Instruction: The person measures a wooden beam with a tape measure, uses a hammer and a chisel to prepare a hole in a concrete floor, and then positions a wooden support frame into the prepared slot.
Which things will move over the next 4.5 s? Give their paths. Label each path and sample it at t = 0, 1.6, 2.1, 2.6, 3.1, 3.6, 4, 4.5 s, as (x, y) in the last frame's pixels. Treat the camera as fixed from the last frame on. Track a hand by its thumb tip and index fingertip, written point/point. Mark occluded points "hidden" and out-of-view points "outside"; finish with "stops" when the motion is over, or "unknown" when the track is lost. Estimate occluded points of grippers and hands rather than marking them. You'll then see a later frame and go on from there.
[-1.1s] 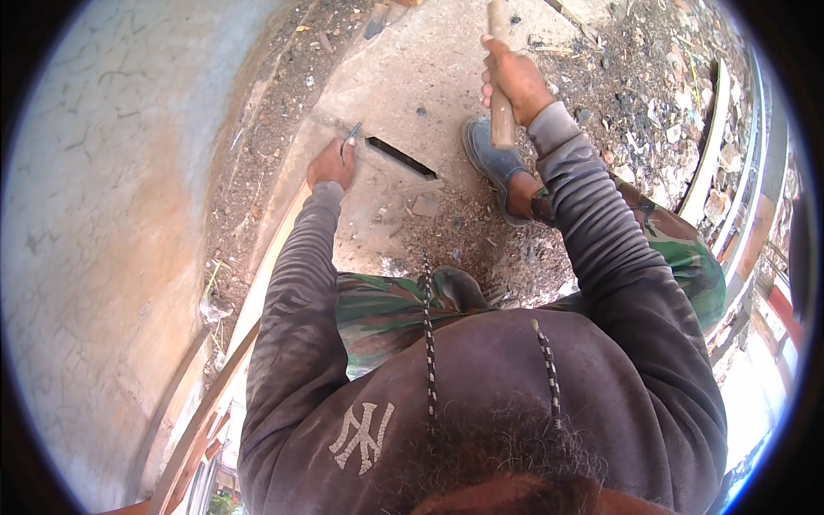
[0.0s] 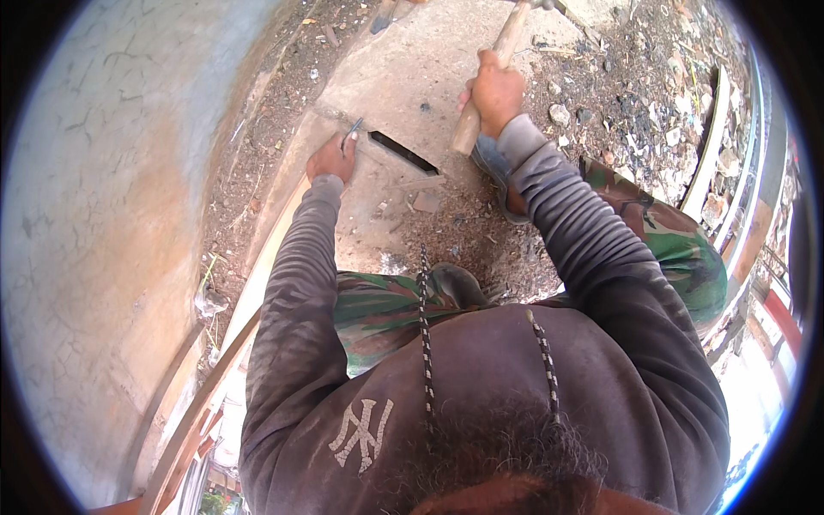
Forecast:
hammer with wooden handle: (501, 54) (499, 34) stops
yellow and black tape measure: hidden hidden hidden (405, 166) (437, 65) (427, 51) (417, 48) (416, 49)
left hand: (355, 137)/(344, 146) (313, 237)/(313, 239) (319, 180)/(329, 175) (384, 174)/(389, 170) (321, 191)/(319, 190) (345, 218)/(317, 198) (347, 221)/(318, 198) unknown

